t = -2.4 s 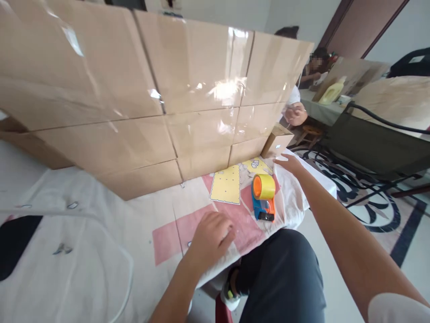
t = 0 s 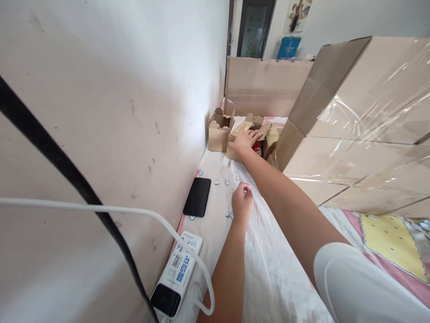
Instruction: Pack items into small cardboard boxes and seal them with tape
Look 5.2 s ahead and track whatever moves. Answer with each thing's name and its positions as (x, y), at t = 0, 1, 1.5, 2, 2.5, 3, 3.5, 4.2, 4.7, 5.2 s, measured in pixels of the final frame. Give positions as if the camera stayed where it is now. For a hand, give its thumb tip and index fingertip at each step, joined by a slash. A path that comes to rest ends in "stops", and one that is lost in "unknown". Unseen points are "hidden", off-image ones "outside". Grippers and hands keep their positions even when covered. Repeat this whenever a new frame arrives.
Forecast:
long brown cardboard box with taped flaps: (245, 139) (244, 139) (265, 168) (327, 251) (381, 282) outside (420, 320) (382, 295) (388, 298) (386, 297)
red snack packet: (257, 148) (252, 173) (295, 225) outside outside (395, 254) outside (424, 310) (389, 298) outside
left hand: (248, 193)/(251, 190) (248, 193)/(251, 190) (248, 192)/(251, 189) (250, 190)/(245, 185) (322, 270)/(306, 234) (368, 305)/(375, 303) outside outside/(342, 310) outside/(342, 303) outside/(341, 302)
right hand: (230, 144)/(246, 129) (242, 153)/(243, 144) unknown

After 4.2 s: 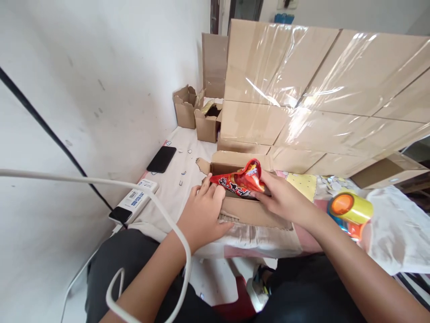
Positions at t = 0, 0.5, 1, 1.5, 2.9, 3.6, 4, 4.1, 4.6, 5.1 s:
long brown cardboard box with taped flaps: (245, 193) (248, 194) (246, 194) (251, 198) (262, 202) (260, 197) (261, 191) (253, 187) (249, 186) (257, 189)
red snack packet: (241, 182) (237, 185) (247, 195) (274, 194) stops
left hand: (230, 221)/(224, 204) (226, 219)/(228, 202) (219, 218)/(228, 203) (217, 218)/(230, 202) (227, 222)/(241, 205) (228, 221)/(240, 203) (238, 215)/(243, 191) (240, 212)/(236, 177) (242, 211)/(227, 172) (242, 210)/(230, 172)
right hand: (253, 191)/(247, 182) (242, 194)/(237, 191) (261, 189)/(254, 187) (265, 202)/(265, 198) (294, 207)/(281, 202) (285, 209)/(276, 191) (290, 192)/(293, 169) (286, 188)/(296, 165) (285, 191)/(287, 164) (285, 190)/(293, 161)

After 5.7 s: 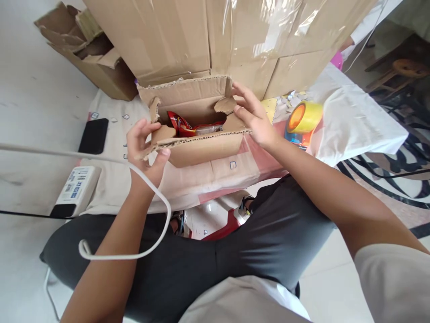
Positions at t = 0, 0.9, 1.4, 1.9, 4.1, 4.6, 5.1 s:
long brown cardboard box with taped flaps: (196, 126) (197, 130) (198, 136) (199, 138) (185, 131) (177, 136) (177, 136)
orange and blue tape dispenser with yellow tape roll: (303, 124) (303, 124) (303, 124) (303, 124) hidden (277, 131) (244, 174)
left hand: (170, 150)/(147, 121) (154, 140)/(155, 122) (157, 141)/(155, 122) (169, 157)/(160, 132) (197, 163)/(194, 135) (237, 185)/(233, 159) (259, 199)/(251, 188)
right hand: (230, 105)/(226, 82) (243, 97)/(226, 94) (234, 102)/(221, 105) (229, 106)/(222, 107) unknown

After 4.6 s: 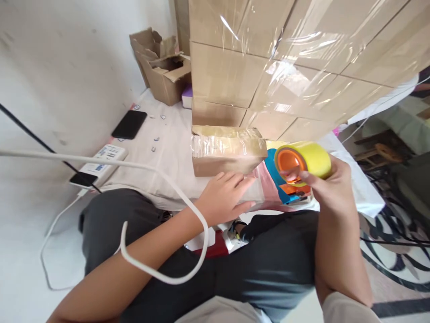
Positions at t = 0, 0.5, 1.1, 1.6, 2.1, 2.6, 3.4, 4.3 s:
orange and blue tape dispenser with yellow tape roll: (298, 170) (265, 195) (250, 191) (251, 182) (266, 174) (275, 170) (279, 177) (294, 176)
left hand: (255, 202)/(253, 181) (270, 220)/(261, 209) (256, 210)/(256, 213) (255, 203)/(256, 210) (272, 215)/(264, 225) (268, 224)/(260, 234) (263, 226)/(258, 236) (264, 227)/(259, 234)
right hand: (293, 171)/(296, 167) (261, 200)/(263, 187) (252, 184)/(249, 184) (262, 176)/(256, 190) (276, 166)/(272, 178) (284, 158)/(276, 160) (286, 171)/(278, 167) (293, 174)/(288, 165)

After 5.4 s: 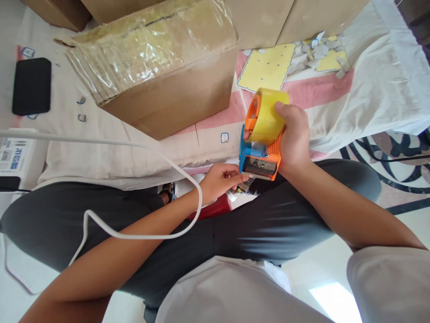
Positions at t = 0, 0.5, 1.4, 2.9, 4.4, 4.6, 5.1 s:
orange and blue tape dispenser with yellow tape roll: (263, 133) (275, 139) (258, 86) (233, 96) (234, 100) (232, 99) (237, 101)
left hand: (251, 179)/(242, 184) (256, 190)/(251, 191) (212, 195)/(207, 179) (220, 160)/(215, 175) (225, 159)/(214, 170) (226, 157)/(211, 166) (225, 157)/(211, 168)
right hand: (277, 101)/(271, 113) (289, 97)/(283, 111) (278, 33)/(264, 61) (239, 39)/(237, 64) (247, 41)/(240, 78) (248, 34)/(233, 75) (248, 59)/(240, 69)

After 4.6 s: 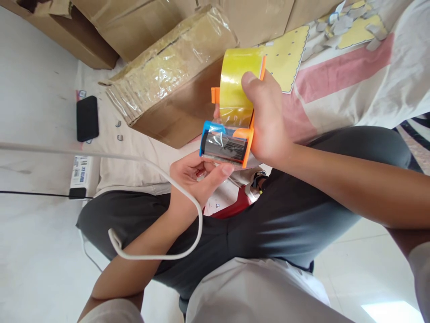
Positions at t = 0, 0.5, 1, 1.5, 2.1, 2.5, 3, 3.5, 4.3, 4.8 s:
orange and blue tape dispenser with yellow tape roll: (235, 108) (240, 108) (238, 111) (239, 105) (237, 111) (241, 112) (246, 111) (241, 109) (243, 111) (245, 113)
left hand: (234, 162)/(224, 171) (234, 162)/(224, 172) (234, 165)/(223, 173) (238, 170)/(216, 179) (225, 159)/(219, 176) (219, 171)/(221, 174) (218, 158)/(211, 184) (212, 153)/(209, 180) (237, 163)/(233, 163) (246, 167)/(244, 165)
right hand: (240, 50)/(233, 85) (246, 69)/(240, 78) (245, 74)/(241, 88) (245, 70)/(238, 80) (246, 70)/(241, 86) (250, 74)/(246, 88) (254, 69)/(255, 94) (250, 77)/(246, 88) (257, 58)/(246, 94) (254, 75)/(246, 100)

